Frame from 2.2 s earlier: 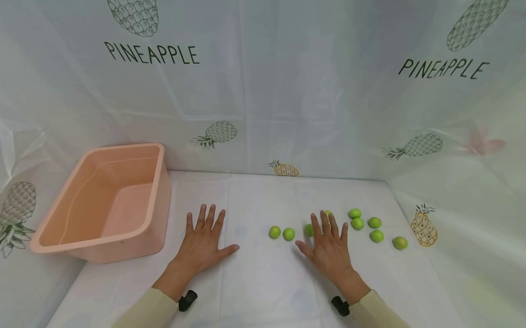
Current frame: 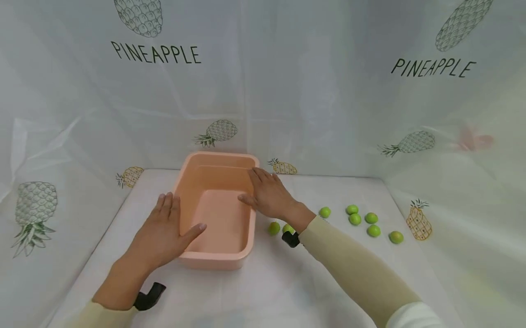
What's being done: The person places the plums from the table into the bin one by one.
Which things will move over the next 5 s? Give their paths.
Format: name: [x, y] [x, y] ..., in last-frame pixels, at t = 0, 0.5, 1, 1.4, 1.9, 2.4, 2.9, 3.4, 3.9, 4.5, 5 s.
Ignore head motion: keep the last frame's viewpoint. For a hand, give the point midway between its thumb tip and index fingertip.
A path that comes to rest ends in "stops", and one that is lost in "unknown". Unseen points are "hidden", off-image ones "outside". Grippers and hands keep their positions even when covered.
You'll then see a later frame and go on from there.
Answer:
pink plastic bin: [215, 210] [233, 214] [230, 213] [231, 213] stops
green plum: [274, 229] [274, 229] [274, 229] hidden hidden hidden [281, 211] [269, 176] [237, 203] [233, 204] [233, 205]
left hand: [186, 213] [205, 217] [203, 189] [204, 192] [199, 193] [202, 195] [196, 193] unknown
right hand: [244, 184] [263, 180] [265, 179] [265, 183] [286, 200] [276, 228] [286, 215] [273, 180] [239, 205] stops

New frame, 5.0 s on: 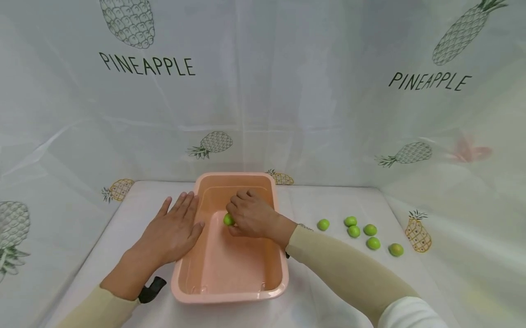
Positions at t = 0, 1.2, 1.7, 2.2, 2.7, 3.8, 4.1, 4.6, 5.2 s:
green plum: [228, 220] [227, 237] stops
green plum: [308, 241] [308, 241] [308, 241] [309, 239] [308, 237] [285, 195] [257, 202] [238, 213] [228, 220]
right hand: [232, 221] [237, 206] [291, 203] [311, 239] [315, 240] [291, 196] [261, 202] [239, 213] [241, 209]

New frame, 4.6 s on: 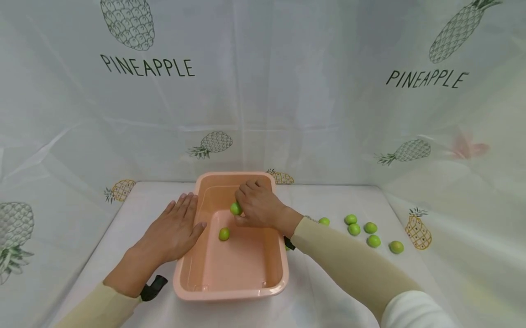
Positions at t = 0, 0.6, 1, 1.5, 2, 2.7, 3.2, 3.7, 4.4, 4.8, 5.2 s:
pink plastic bin: [233, 235] [233, 235] [233, 235] [233, 235] [233, 235] [233, 235] [241, 235] [249, 235] [264, 235] stops
green plum: [288, 242] [288, 242] [288, 242] [288, 242] [288, 242] [287, 242] [291, 234] [307, 206] [271, 199] [267, 202] [260, 224]
right hand: [239, 211] [241, 208] [243, 205] [250, 197] [295, 206] [288, 246] [294, 238] [312, 208] [273, 202] [269, 204] [268, 202]

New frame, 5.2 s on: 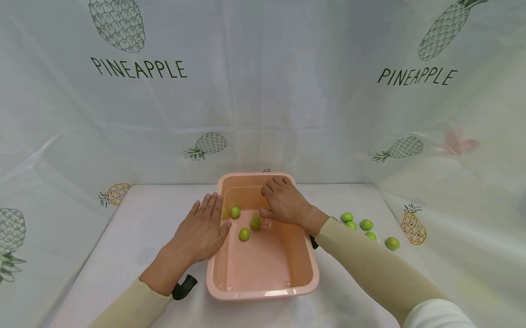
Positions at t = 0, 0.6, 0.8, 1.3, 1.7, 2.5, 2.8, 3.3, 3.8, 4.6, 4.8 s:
green plum: [321, 221] [321, 221] [321, 221] [321, 221] [320, 221] [319, 220] [323, 208] [296, 187] [267, 203] [267, 200] [269, 217]
right hand: [264, 202] [267, 199] [273, 193] [322, 197] [328, 223] [327, 223] [332, 212] [303, 191] [274, 208] [275, 204] [277, 201]

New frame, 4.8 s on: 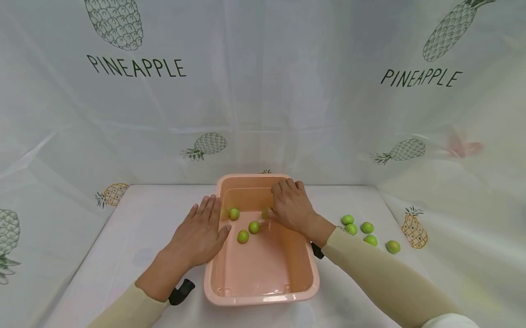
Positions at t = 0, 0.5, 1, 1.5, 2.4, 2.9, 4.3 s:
yellowish green plum: [393, 247] [393, 247] [393, 247] [393, 247] [392, 244] [390, 246] [373, 222]
right hand: [277, 203] [275, 203] [276, 201] [308, 198] [400, 242] [397, 253] [381, 226]

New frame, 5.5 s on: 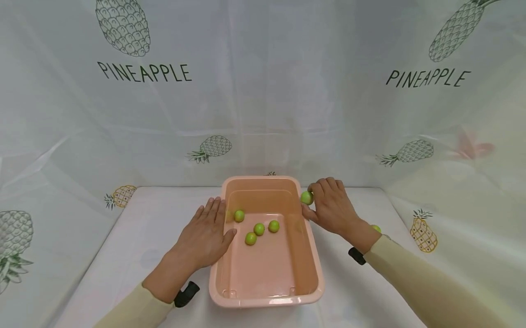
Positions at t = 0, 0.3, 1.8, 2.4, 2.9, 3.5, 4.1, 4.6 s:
yellowish green plum: [307, 198] [287, 207] [261, 247] stops
right hand: [312, 201] [291, 210] [275, 221] [297, 206] [340, 213] [375, 240] [386, 246] [382, 245]

